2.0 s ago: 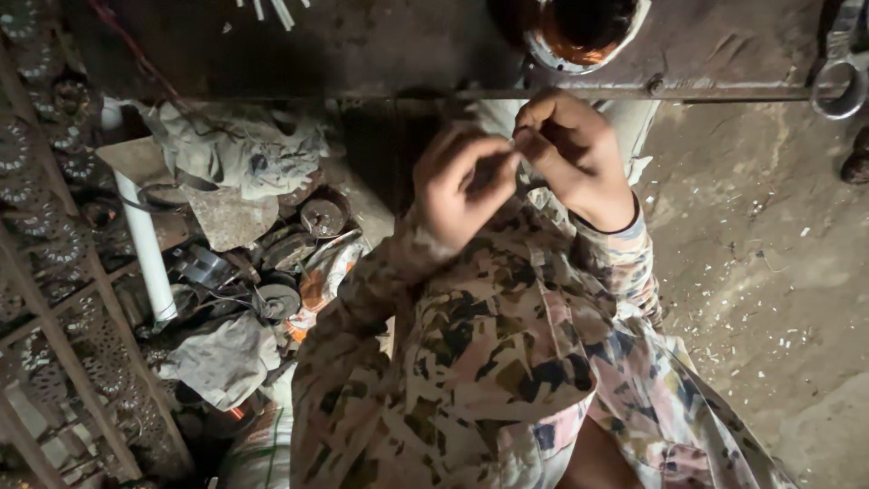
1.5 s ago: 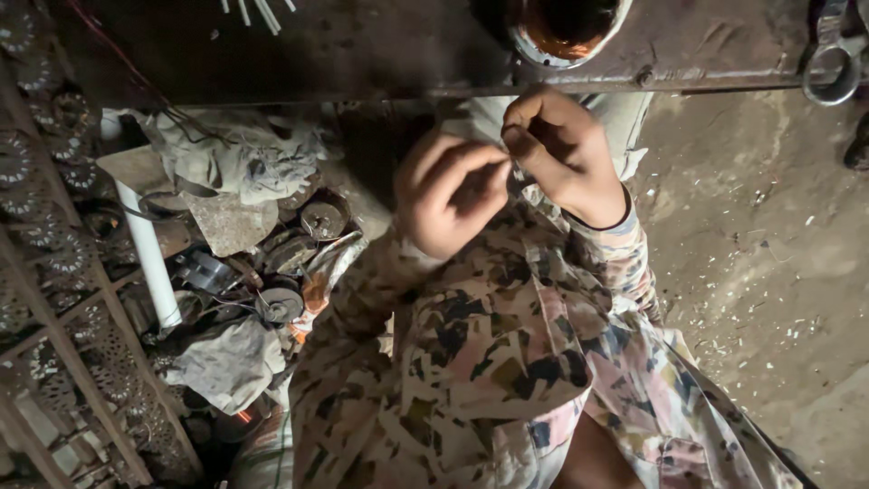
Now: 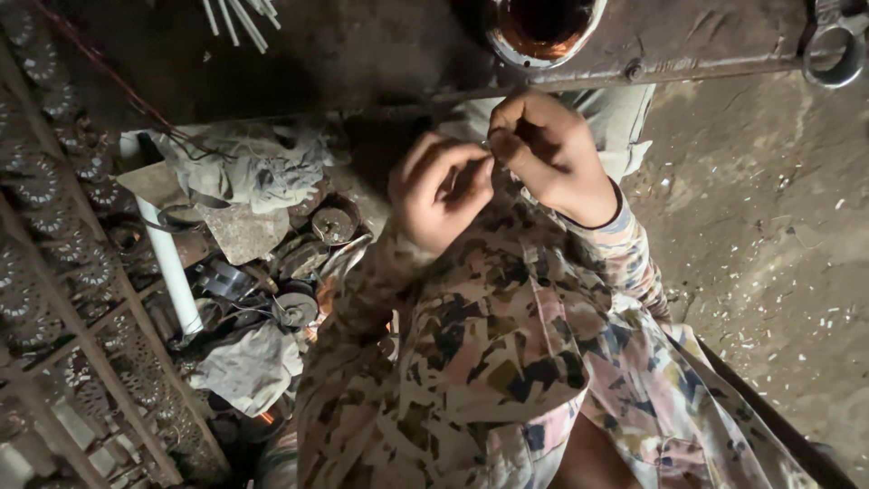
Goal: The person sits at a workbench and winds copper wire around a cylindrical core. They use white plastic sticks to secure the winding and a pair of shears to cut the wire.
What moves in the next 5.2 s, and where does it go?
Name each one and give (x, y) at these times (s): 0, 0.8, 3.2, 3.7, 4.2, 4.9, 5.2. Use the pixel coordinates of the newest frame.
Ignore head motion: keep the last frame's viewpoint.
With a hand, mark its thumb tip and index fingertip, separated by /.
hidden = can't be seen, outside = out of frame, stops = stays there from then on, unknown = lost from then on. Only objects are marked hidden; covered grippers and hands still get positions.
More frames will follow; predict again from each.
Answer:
large metal shears: (834, 24) (834, 24) hidden (664, 247) (530, 187) (541, 183) (714, 139)
short red lead wire: hidden hidden (506, 99) (481, 110) stops
left hand: (488, 155)/(477, 141) (497, 157)/(488, 140) (492, 86)/(483, 61) (460, 117)/(453, 99) (454, 110)/(450, 90) (456, 114)/(453, 96) (455, 99)/(438, 65)

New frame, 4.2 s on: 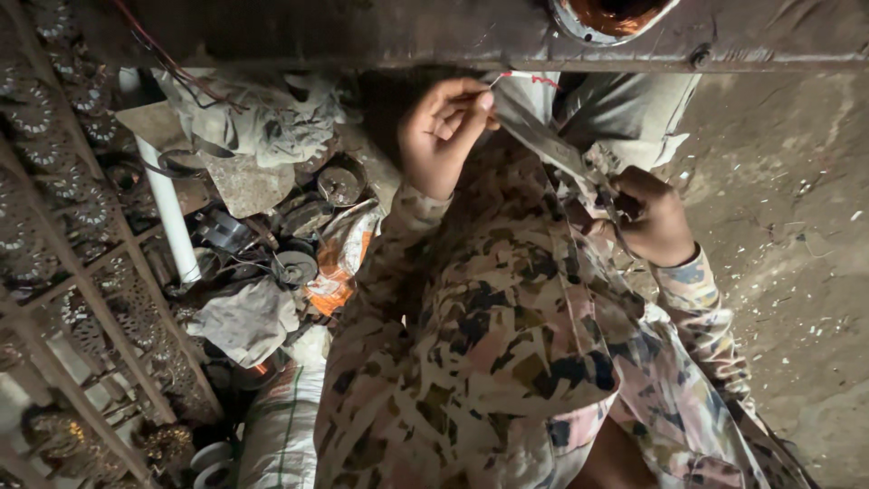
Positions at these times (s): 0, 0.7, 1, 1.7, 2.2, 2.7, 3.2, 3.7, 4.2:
large metal shears: (581, 170) (591, 167) (841, 144) outside stops
short red lead wire: (535, 79) (535, 78) (531, 73) (550, 116) (542, 97) (558, 104) (608, 145) (591, 123) (595, 111)
white plastic sleeve: hidden hidden hidden (537, 108) (555, 118) (577, 131) (583, 119) (576, 102) (576, 95)
left hand: (505, 73)/(502, 50) (506, 78)/(505, 57) (509, 61)/(497, 18) (527, 51)/(539, 45) (578, 64)/(603, 68) (588, 69)/(604, 59) (584, 49)/(601, 38) (589, 52)/(607, 35) (567, 34)/(586, 18)
right hand: (556, 207)/(581, 172) (594, 195)/(602, 181) (700, 136)/(761, 118) (626, 113)/(618, 92) (540, 131)/(549, 110) (588, 145)/(615, 133) (585, 131)/(611, 121) (611, 101)/(613, 128) (615, 110)/(609, 125)

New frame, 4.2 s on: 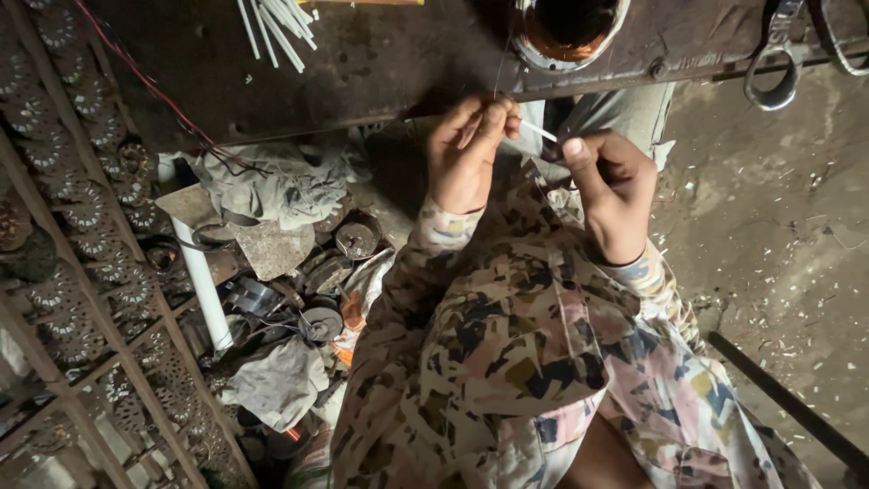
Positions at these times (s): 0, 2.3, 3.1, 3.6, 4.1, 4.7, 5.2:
short red lead wire: (561, 141) (525, 99) stops
white plastic sleeve: (539, 130) (461, 83) stops
white plastic sleeve: hidden hidden (566, 127) (493, 133) (542, 135) (665, 77) (611, 99)
short red lead wire: hidden hidden hidden hidden hidden (753, 33) (688, 66)
short black lead wire: hidden hidden hidden hidden hidden (758, 12) (698, 40)
left hand: (507, 86)/(520, 73) (277, 24)/(261, 10) (542, 163)/(549, 141) (500, 144)/(491, 114) (548, 157)/(553, 128) (754, 80)/(733, 65) (661, 104)/(653, 100)
right hand: (565, 138)/(564, 150) (580, 133)/(588, 128) (587, 140)/(599, 136) unknown

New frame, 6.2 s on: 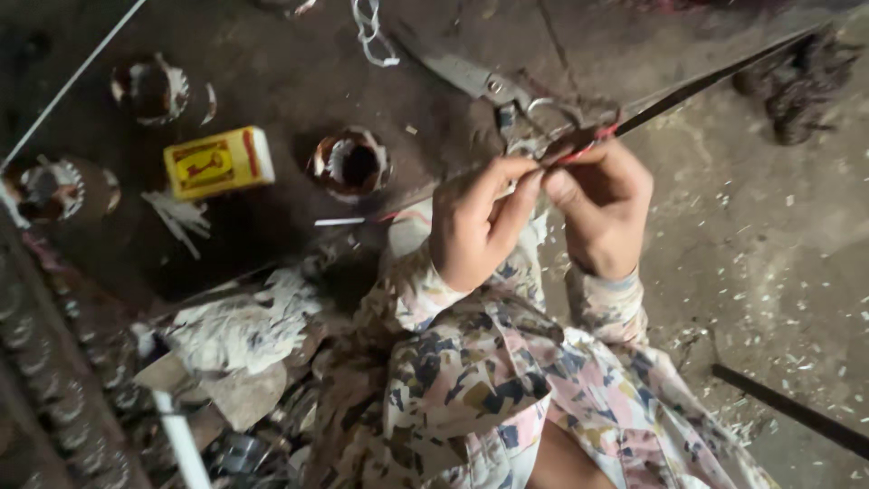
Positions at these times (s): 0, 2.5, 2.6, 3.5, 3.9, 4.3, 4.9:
short red lead wire: (584, 144) (747, 257) (725, 266) (523, 263) (491, 294) (529, 269) (540, 274)
short black lead wire: (591, 136) (427, 116) stops
right hand: (550, 177)/(559, 165) (735, 294)/(758, 283) (711, 285)/(732, 270) (529, 267)/(550, 277) (516, 272)/(543, 285) (518, 278)/(574, 253) (549, 283)/(586, 234)

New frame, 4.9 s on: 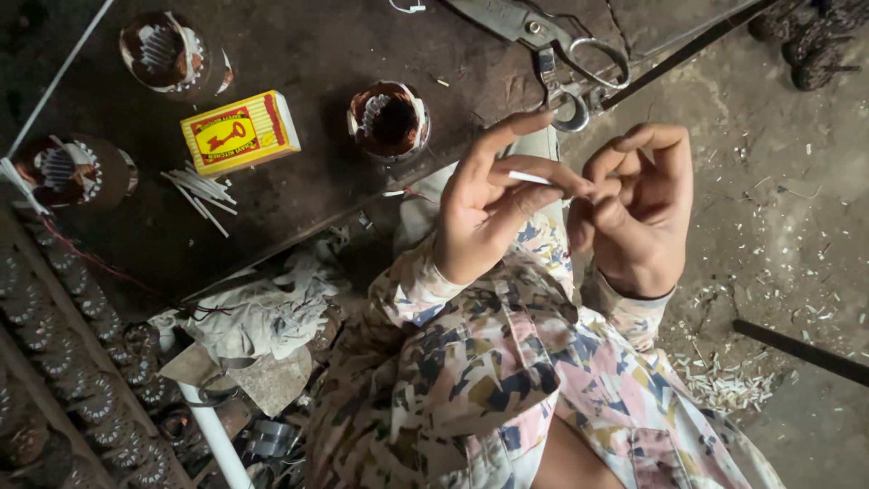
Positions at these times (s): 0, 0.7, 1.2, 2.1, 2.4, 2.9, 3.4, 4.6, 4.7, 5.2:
white plastic sleeve: (532, 178) (628, 411) (622, 395) hidden hidden hidden hidden hidden hidden hidden
short red lead wire: (592, 196) (573, 230) (535, 255) hidden hidden hidden (528, 269) (518, 269) (515, 267) (527, 246)
left hand: (550, 189)/(541, 118) (619, 477)/(652, 452) outside (513, 251)/(514, 235) (505, 224)/(502, 207) (522, 267)/(511, 248) (513, 273)/(492, 258) (498, 274)/(475, 268) (498, 268)/(472, 258) (462, 207)/(443, 195)
right hand: (602, 202)/(632, 158) (628, 313)/(628, 291) (624, 382)/(623, 337) (539, 242)/(537, 242) (524, 244)/(522, 233) (543, 258)/(544, 258) (536, 278)/(535, 274) (527, 282)/(529, 267) (532, 279)/(530, 266) (540, 238)/(537, 232)

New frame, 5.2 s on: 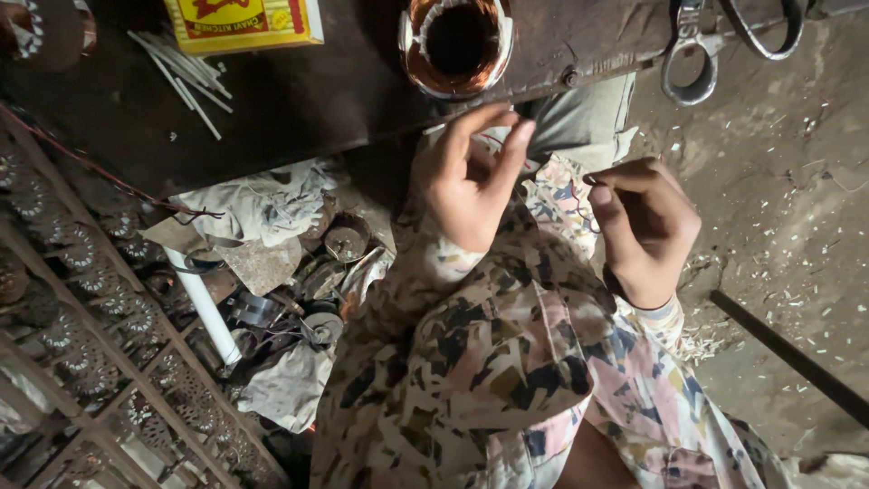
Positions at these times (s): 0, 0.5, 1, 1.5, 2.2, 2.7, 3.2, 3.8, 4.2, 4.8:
short red lead wire: (581, 197) (562, 164) (519, 121) (517, 119) (504, 110) (500, 119) hidden hidden hidden hidden
left hand: (520, 134)/(501, 114) (528, 117)/(515, 96) (501, 133)/(492, 122) (503, 151)/(500, 140) (497, 122)/(486, 108) (491, 128)/(497, 112) (493, 103)/(487, 86) (485, 100)/(478, 84) (489, 105)/(480, 88) (479, 101)/(471, 88)
right hand: (599, 191)/(598, 183) (596, 155)/(575, 123) (531, 132)/(543, 125) (532, 128)/(541, 122) (515, 123)/(509, 103) (516, 123)/(512, 110) (513, 113)/(512, 102) (513, 108)/(508, 97) (508, 111)/(502, 98) (503, 113)/(496, 105)

